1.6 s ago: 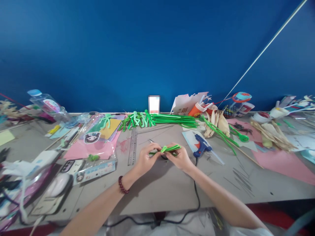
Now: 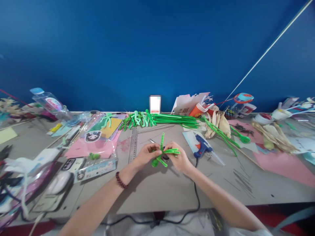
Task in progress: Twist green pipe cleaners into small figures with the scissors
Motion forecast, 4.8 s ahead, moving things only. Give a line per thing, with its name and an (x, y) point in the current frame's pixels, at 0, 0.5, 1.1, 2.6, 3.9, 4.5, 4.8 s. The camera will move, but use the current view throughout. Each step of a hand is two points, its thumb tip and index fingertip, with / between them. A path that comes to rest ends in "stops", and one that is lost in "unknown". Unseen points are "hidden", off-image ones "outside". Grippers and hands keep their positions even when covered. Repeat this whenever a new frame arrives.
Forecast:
left hand: (169, 151)/(168, 151) (170, 151)/(170, 149) (171, 153)/(170, 154) (166, 152)/(170, 148) (171, 149)/(169, 148) (164, 147)/(166, 148) (165, 146)/(166, 152)

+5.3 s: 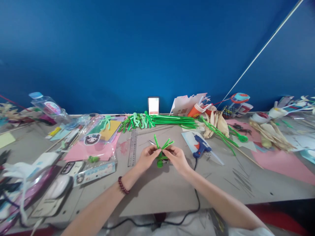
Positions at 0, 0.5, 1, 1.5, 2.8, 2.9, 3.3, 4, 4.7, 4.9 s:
green pipe cleaner figure: (161, 153) (161, 155) (160, 159) (162, 151) (163, 162) (162, 161) (162, 153) (163, 151) (160, 155) (161, 153)
left hand: (169, 150)/(168, 151) (169, 150)/(169, 154) (169, 156)/(169, 160) (170, 153)/(167, 146) (169, 159)/(168, 160) (169, 158)/(167, 159) (163, 153)/(166, 144) (165, 152)/(169, 150) (169, 151)/(168, 154) (167, 149)/(167, 152)
right hand: (170, 150)/(169, 151) (171, 150)/(169, 151) (171, 154)/(169, 154) (171, 148)/(170, 150) (173, 158)/(169, 156) (172, 157)/(170, 156) (172, 150)/(171, 150) stops

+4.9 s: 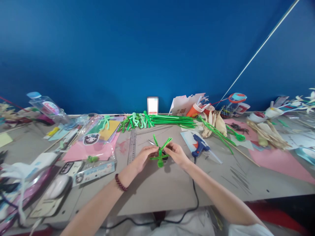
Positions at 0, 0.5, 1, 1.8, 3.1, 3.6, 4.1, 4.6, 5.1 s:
left hand: (166, 149)/(166, 151) (168, 152)/(167, 152) (169, 152)/(168, 152) (166, 149)/(165, 149) (169, 156)/(171, 158) (174, 156)/(171, 147) (168, 149)/(167, 154) (161, 143)/(161, 147) (165, 153)/(168, 149)

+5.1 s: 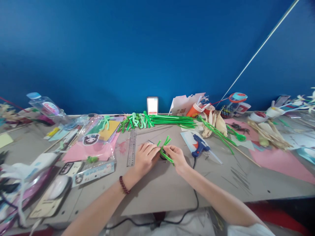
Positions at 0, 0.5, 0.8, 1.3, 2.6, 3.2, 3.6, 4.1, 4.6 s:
green pipe cleaner figure: (162, 149) (159, 148) (159, 154) (162, 151) (160, 153) (161, 150) (161, 161) (162, 150) (159, 148)
left hand: (165, 153)/(168, 149) (166, 151)/(166, 154) (167, 151)/(167, 153) (164, 147)/(161, 142) unknown
right hand: (170, 146)/(172, 152) (169, 149)/(167, 151) (168, 149)/(168, 152) (171, 146)/(173, 149) (171, 146)/(172, 150) (169, 148)/(169, 152) (170, 154)/(172, 157) (172, 144)/(174, 147) (169, 147)/(171, 151)

